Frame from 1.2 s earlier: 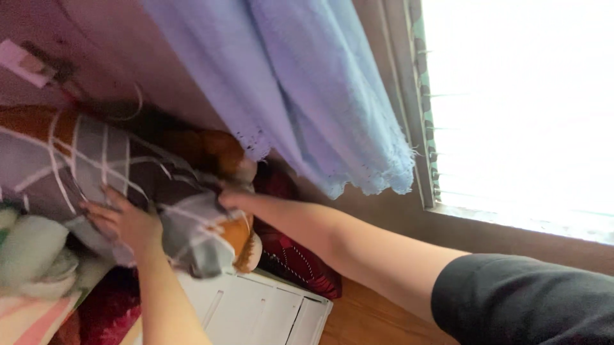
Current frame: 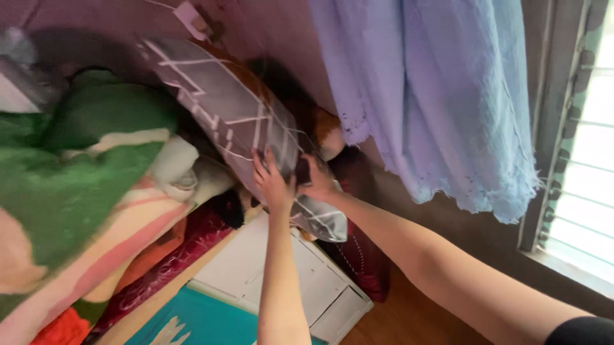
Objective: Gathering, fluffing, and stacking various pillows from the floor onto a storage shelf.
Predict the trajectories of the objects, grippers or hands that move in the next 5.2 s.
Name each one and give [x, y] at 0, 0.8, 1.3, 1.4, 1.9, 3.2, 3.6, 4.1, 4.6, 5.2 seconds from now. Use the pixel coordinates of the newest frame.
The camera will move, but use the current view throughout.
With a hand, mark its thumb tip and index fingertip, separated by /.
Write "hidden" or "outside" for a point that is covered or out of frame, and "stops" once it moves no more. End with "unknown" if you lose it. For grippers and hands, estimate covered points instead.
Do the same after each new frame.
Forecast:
gray and orange pillow with white lines: [245, 129] [260, 135] [141, 79] [130, 74] [154, 96] [141, 99] hidden hidden hidden hidden
left hand: [295, 175]/[268, 145] [267, 151]/[250, 153] [168, 101]/[139, 99] [157, 97]/[113, 101] [175, 107]/[124, 99] [195, 156]/[152, 154] [208, 227]/[185, 216] outside outside outside
right hand: [296, 186]/[302, 152] [291, 162]/[287, 131] [205, 111]/[187, 73] [193, 107]/[167, 66] [207, 132]/[185, 105] [223, 189]/[206, 176] [246, 244]/[219, 238] outside/[268, 344] outside outside

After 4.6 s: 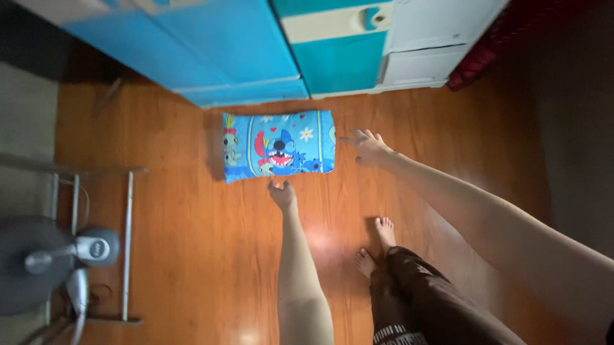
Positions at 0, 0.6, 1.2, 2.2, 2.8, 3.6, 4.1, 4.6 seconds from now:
blue Stitch cartoon pillow: [278, 146] [278, 146] [286, 143] [269, 111] [311, 68] hidden hidden hidden
left hand: [286, 180]/[273, 179] [305, 157]/[297, 172] [309, 146]/[302, 145] [269, 157]/[274, 154] outside unknown
right hand: [360, 160]/[339, 136] [342, 145]/[324, 134] [330, 143]/[323, 125] [342, 127]/[355, 99] unknown

